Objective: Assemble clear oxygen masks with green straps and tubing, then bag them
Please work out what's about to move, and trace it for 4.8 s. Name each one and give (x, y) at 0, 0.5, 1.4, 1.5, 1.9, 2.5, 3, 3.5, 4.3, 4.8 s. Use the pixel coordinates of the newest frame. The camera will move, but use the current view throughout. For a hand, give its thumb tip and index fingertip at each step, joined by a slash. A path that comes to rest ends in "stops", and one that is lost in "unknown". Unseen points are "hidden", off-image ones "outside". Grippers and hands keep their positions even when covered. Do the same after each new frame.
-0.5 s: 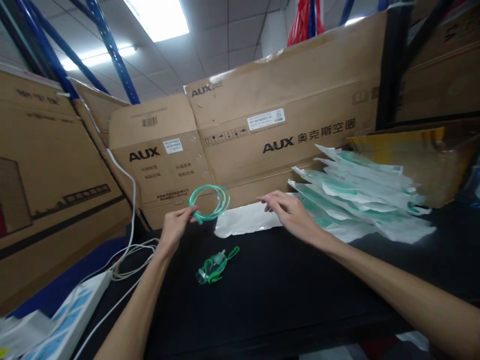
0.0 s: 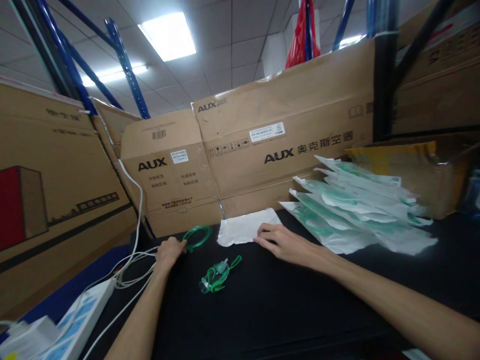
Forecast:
clear oxygen mask: (215, 277) (216, 275) (249, 249) (250, 243) (254, 237) (268, 221) (258, 237) (257, 243) (260, 248) (264, 239)
green elastic strap: (222, 275) (222, 274) (246, 251) (243, 247) (249, 239) (241, 224) (248, 245) (249, 243) (247, 250) (245, 254)
left hand: (188, 239)/(183, 247) (228, 249)/(223, 259) (254, 257)/(258, 242) (249, 246)/(253, 231) (242, 238)/(246, 236) (221, 228)/(220, 229) (241, 240)/(245, 236) (245, 244)/(247, 242) (242, 243)/(239, 251) (237, 233)/(234, 240)
right hand: (255, 241)/(254, 247) (252, 249)/(255, 256) (246, 249)/(245, 246) (248, 244)/(248, 237) (251, 242)/(256, 231) (257, 222)/(260, 214) (251, 235)/(250, 234) (250, 242)/(244, 229) (256, 256)/(252, 244) (262, 246)/(257, 235)

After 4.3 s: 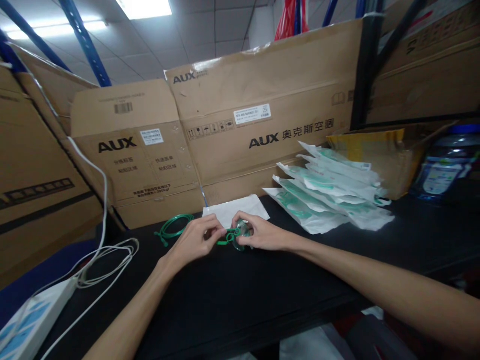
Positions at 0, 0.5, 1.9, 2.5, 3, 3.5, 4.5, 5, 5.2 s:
clear oxygen mask: (243, 234) (247, 224) (245, 236) (245, 234) (250, 229) (246, 231) (245, 233) stops
green elastic strap: (228, 238) (227, 242) (236, 240) (238, 244) (237, 262) (160, 255) (159, 283) (158, 290) (157, 292)
left hand: (224, 230)/(221, 239) (219, 221)/(216, 228) (232, 243)/(227, 250) (231, 250)/(226, 254) (229, 263)/(223, 267) (160, 239)/(158, 247) (162, 291)/(163, 269) (150, 310)/(153, 283) (148, 322)/(158, 302)
right hand: (239, 242)/(234, 231) (245, 232)/(240, 221) (240, 243)/(239, 234) (241, 244)/(238, 234) (247, 234)/(243, 226) (246, 239)/(241, 232) (240, 246)/(234, 218) (243, 247)/(233, 224) (243, 248)/(232, 225)

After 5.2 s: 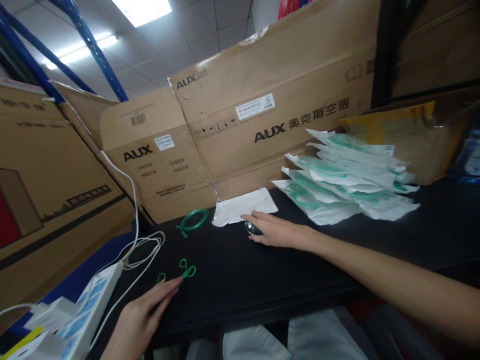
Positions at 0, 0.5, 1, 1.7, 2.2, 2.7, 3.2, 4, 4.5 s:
clear oxygen mask: (253, 228) (252, 228) (251, 213) (245, 221) (246, 212) (251, 210) (244, 216) (248, 221) (251, 216)
green elastic strap: (180, 273) (161, 280) (154, 281) stops
left hand: (175, 295)/(182, 281) (168, 275)/(170, 262) (244, 215)/(246, 209) (234, 216)/(240, 213) (234, 208)/(237, 204) (240, 209)/(244, 211) (239, 211)/(244, 210) (243, 214)/(242, 210) (246, 215)/(249, 217)
right hand: (252, 238)/(241, 218) (253, 242)/(240, 218) (247, 223)/(245, 209) (240, 233)/(235, 219) (240, 220)/(237, 208) (246, 218)/(241, 202) (242, 216)/(236, 208) (243, 214)/(240, 216) (247, 211)/(242, 206)

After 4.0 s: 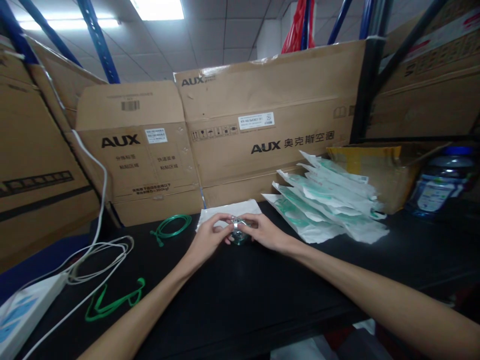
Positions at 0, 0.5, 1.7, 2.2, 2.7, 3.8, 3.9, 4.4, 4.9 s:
small metal nose clip: (235, 225) (237, 221) (239, 223) (238, 224) (236, 226) (228, 227) (228, 228) (227, 227) (226, 215)
left hand: (235, 224)/(233, 220) (238, 226)/(239, 228) (238, 221)/(240, 230) (239, 222)/(236, 220) (239, 235)/(242, 221) (231, 232)/(235, 220) (231, 233)/(236, 219) (231, 233)/(235, 221) (228, 220)/(231, 212)
right hand: (235, 225)/(230, 226) (239, 221)/(233, 216) (242, 223)/(234, 220) (244, 222)/(239, 232) (238, 220)/(240, 223) (235, 229)/(232, 226) (235, 229)/(232, 227) (235, 228)/(233, 230) (235, 238)/(234, 235)

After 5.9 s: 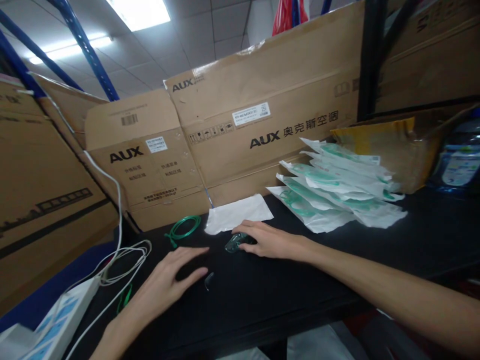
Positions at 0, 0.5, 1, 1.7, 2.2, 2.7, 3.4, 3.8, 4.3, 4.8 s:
clear oxygen mask: (236, 242) (207, 243) (211, 243) (212, 247) stops
white pouch with clear front: (343, 156) (343, 156) (343, 156) (343, 156) (339, 159) (349, 141) (226, 195) (175, 205) (191, 196) (200, 196)
oxygen mask with green tubing: hidden hidden hidden hidden hidden hidden hidden (185, 201) (196, 194) (206, 195)
left hand: (203, 269)/(209, 249) (208, 217)/(212, 217) (215, 225)/(214, 234) (213, 222)/(213, 234) (214, 222)/(214, 234) (214, 220)/(213, 233) (211, 211)/(224, 214) (190, 203)/(204, 199) (196, 204)/(199, 199) (205, 207)/(203, 199)
right hand: (241, 248)/(230, 235) (211, 251)/(203, 237) (215, 249)/(208, 238) (219, 215)/(222, 216) (330, 156)/(343, 158) (336, 115)/(342, 113) (222, 162)/(226, 167) (205, 223)/(201, 221) (243, 187)/(244, 190) (238, 193)/(236, 188)

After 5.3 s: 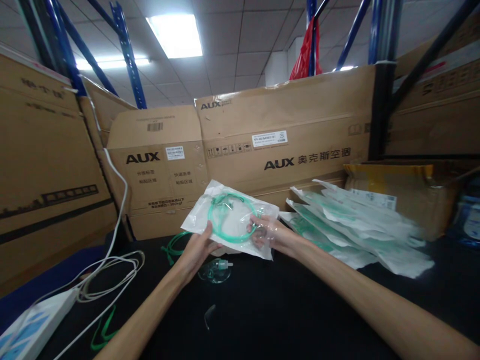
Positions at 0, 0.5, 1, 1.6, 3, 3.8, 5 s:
small metal nose clip: (209, 316) (209, 316) (209, 316) (209, 316) (209, 316) (212, 310) (212, 304)
white pouch with clear front: (231, 218) (216, 212) (217, 213) (238, 231) hidden (263, 237) (263, 237)
oxygen mask with green tubing: (234, 218) (244, 215) (280, 177) (290, 170) (291, 169) (250, 196) (302, 312)
left hand: (214, 221)/(220, 221) (189, 220)/(196, 216) (196, 223)/(202, 222) (216, 220)/(215, 230) unknown
right hand: (248, 216)/(251, 224) (259, 205)/(262, 212) (302, 169)/(302, 181) (313, 163)/(311, 175) (323, 149)/(315, 167) (284, 167)/(281, 188) outside

